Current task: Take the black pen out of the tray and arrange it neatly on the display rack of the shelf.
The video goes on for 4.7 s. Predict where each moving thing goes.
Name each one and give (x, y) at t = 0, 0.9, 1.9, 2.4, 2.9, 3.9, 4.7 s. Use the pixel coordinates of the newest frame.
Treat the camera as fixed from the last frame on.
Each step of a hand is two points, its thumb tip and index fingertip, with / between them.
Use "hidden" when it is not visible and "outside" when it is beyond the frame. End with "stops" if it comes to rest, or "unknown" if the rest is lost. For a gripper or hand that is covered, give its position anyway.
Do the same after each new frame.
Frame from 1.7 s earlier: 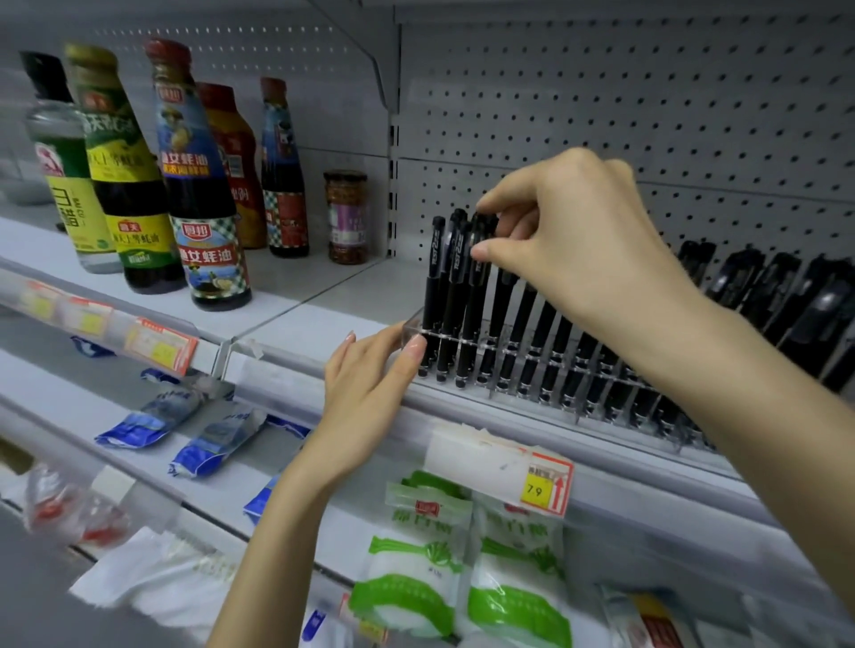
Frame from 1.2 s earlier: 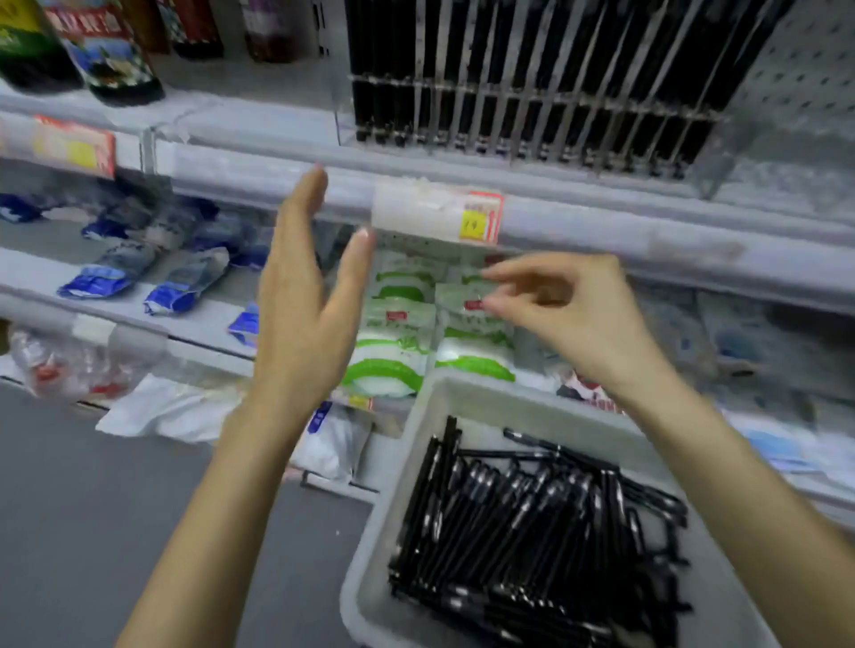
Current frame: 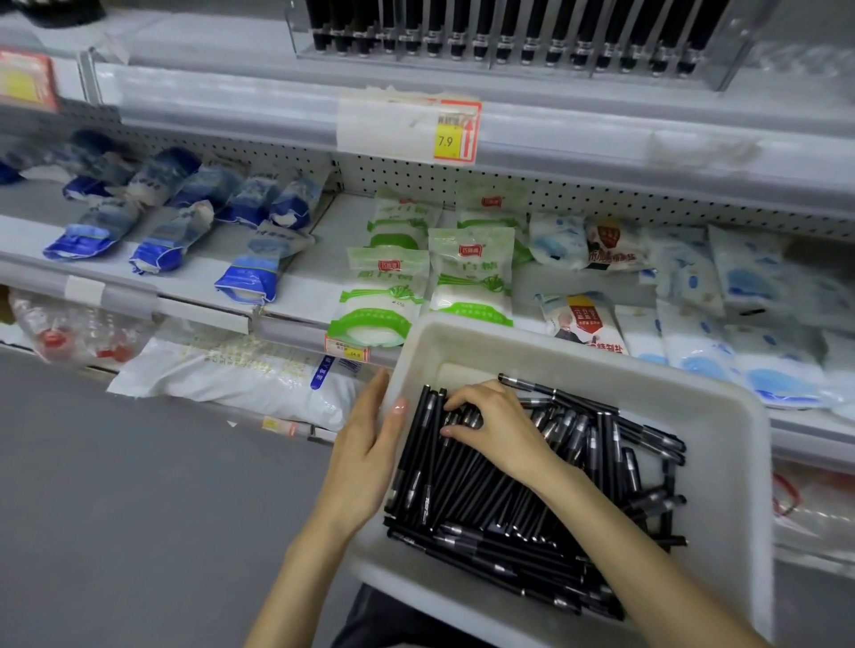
black pen: hidden (445, 442) (431, 355) (437, 59) outside outside outside
left hand: (402, 397)/(393, 363) (402, 394)/(393, 366) (404, 328)/(422, 302) (309, 130)/(365, 131) (322, 22)/outside (330, 24)/outside (332, 28)/outside
right hand: (438, 430)/(441, 404) (443, 440)/(440, 415) (450, 373)/(447, 371) outside outside outside outside

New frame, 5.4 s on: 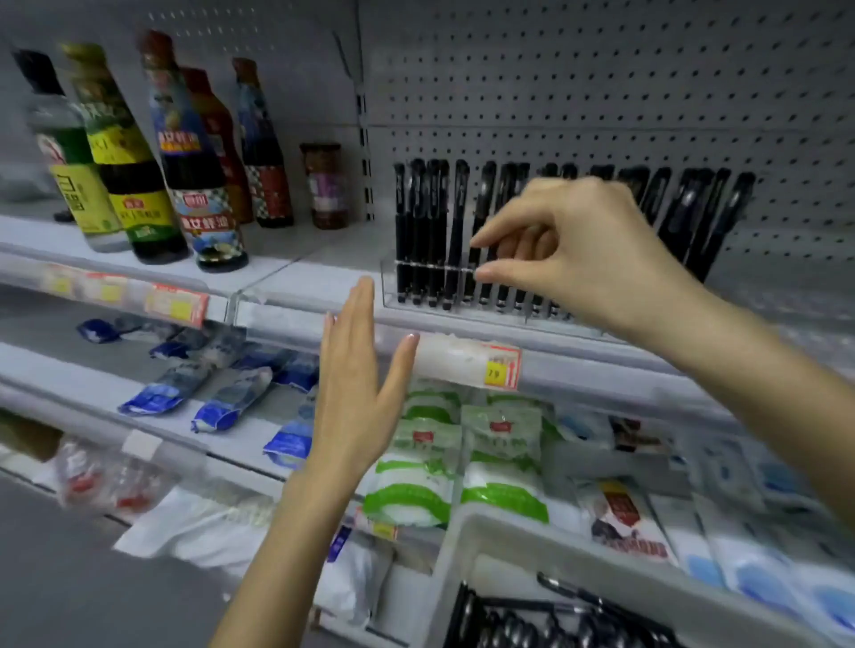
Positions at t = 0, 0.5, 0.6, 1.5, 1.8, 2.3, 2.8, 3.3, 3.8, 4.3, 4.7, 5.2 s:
black pen: hidden hidden hidden (513, 599) (554, 308) (499, 201) (475, 232) (475, 238) stops
left hand: (408, 332)/(366, 278) outside/(434, 573) outside/(432, 578) (432, 603)/(411, 528) (365, 329)/(336, 284) (420, 296)/(393, 269) (422, 297)/(394, 266) (418, 296)/(392, 264) (433, 391)/(401, 330) (459, 646)/(433, 579) (455, 639)/(437, 576) (449, 624)/(438, 583)
right hand: (470, 275)/(468, 247) outside/(517, 606) outside/(507, 603) (499, 621)/(505, 595) (584, 256)/(601, 213) (515, 130)/(514, 102) (475, 165)/(472, 146) (470, 177)/(469, 149) (482, 372)/(471, 332) (496, 645)/(498, 602) outside/(493, 617) outside

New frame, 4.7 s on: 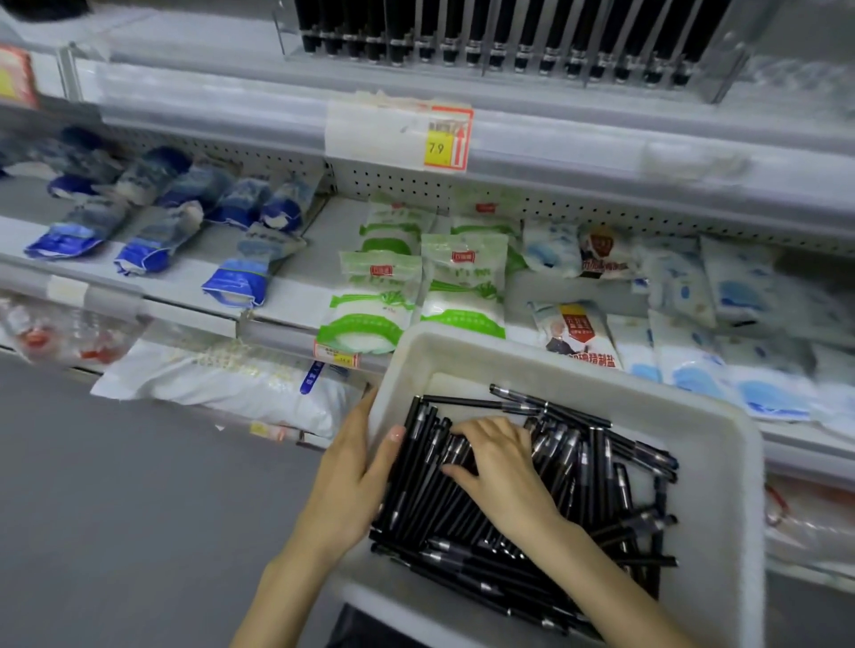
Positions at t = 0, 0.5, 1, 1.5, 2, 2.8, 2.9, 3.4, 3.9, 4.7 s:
black pen: hidden (441, 468) (450, 189) outside outside outside stops
left hand: (400, 427)/(385, 380) (393, 415)/(386, 385) (264, 166)/(244, 116) (319, 12)/outside (316, 6)/outside (321, 14)/outside (333, 30)/outside (408, 461)/(364, 391) stops
right hand: (434, 454)/(443, 412) (436, 458)/(451, 444) (500, 56)/outside outside outside outside outside (476, 463)/(483, 421) (463, 485)/(479, 442) (444, 461)/(464, 451)

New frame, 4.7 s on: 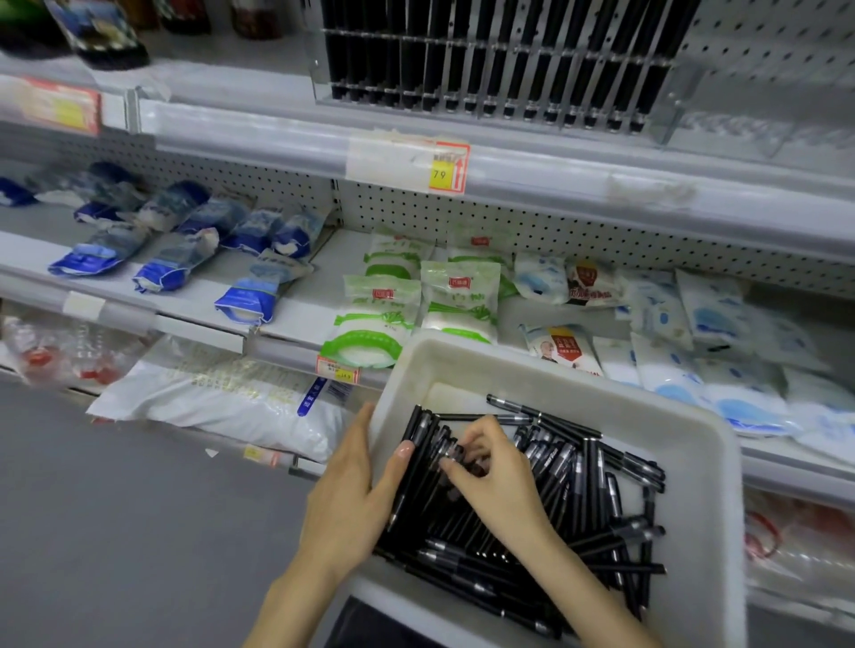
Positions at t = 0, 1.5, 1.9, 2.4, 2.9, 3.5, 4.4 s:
black pen: (446, 470) outside outside outside outside stops
left hand: (407, 445)/(369, 387) (356, 65)/(297, 4) (358, 72)/(301, 7) (363, 70)/outside (361, 69)/(303, 2) (359, 66)/outside (392, 441)/(387, 407)
right hand: (440, 461)/(460, 449) outside outside outside outside outside (463, 491)/(475, 429)

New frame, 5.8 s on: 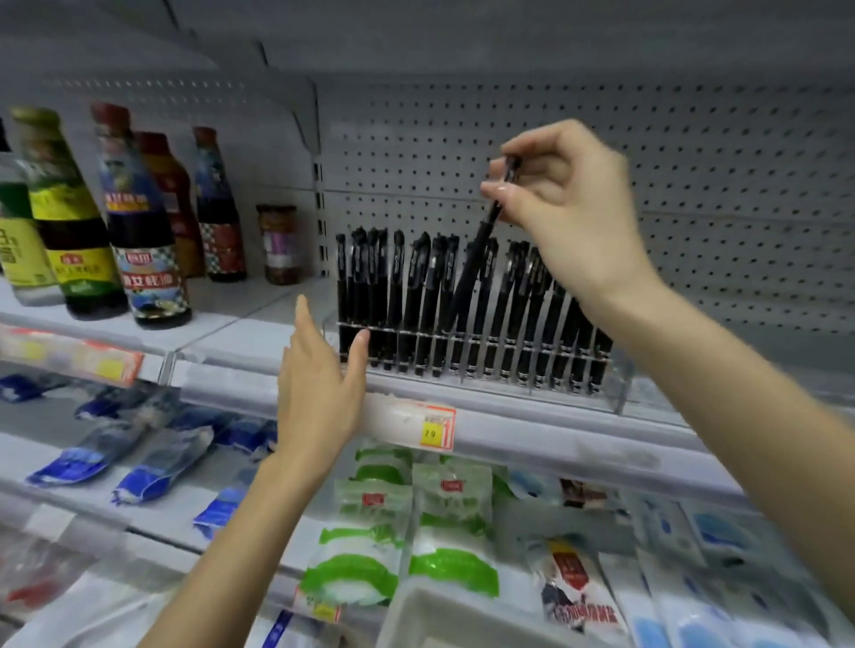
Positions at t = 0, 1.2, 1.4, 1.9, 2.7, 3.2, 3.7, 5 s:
black pen: (480, 246) (462, 310) (463, 307) (463, 307) (463, 307) (463, 307) (463, 307) hidden
black pen: hidden hidden hidden hidden outside (544, 377) (505, 274) hidden
left hand: (363, 331)/(301, 291) (355, 345)/(303, 314) (357, 345)/(304, 312) (392, 621)/(369, 550) outside (404, 439)/(374, 378) (474, 383)/(450, 337) outside/(367, 604)
right hand: (490, 186)/(506, 151) (463, 255)/(463, 231) (465, 256)/(466, 215) (469, 606)/(461, 562) outside (571, 345)/(606, 317) (509, 232)/(533, 211) outside

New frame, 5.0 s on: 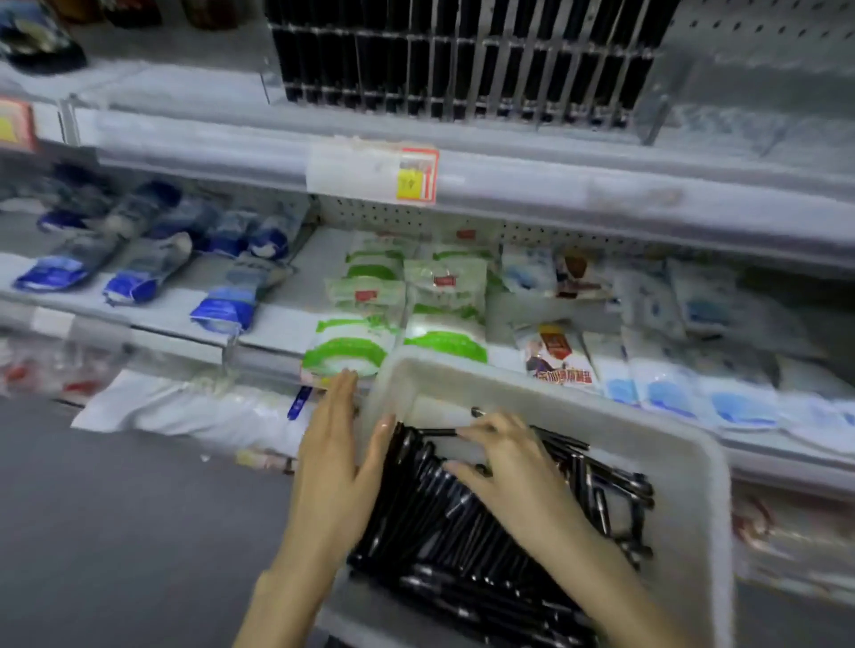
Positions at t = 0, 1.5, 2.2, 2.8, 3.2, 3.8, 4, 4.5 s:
left hand: (389, 415)/(355, 363) (402, 51)/outside (461, 95)/(432, 32) (462, 106)/(431, 35) (463, 106)/(435, 33) (396, 429)/(368, 356) (394, 484)/(362, 408) (394, 481)/(358, 408)
right hand: (437, 459)/(448, 424) outside outside outside outside (462, 437)/(451, 403) (450, 490)/(456, 449) (430, 500)/(448, 463)

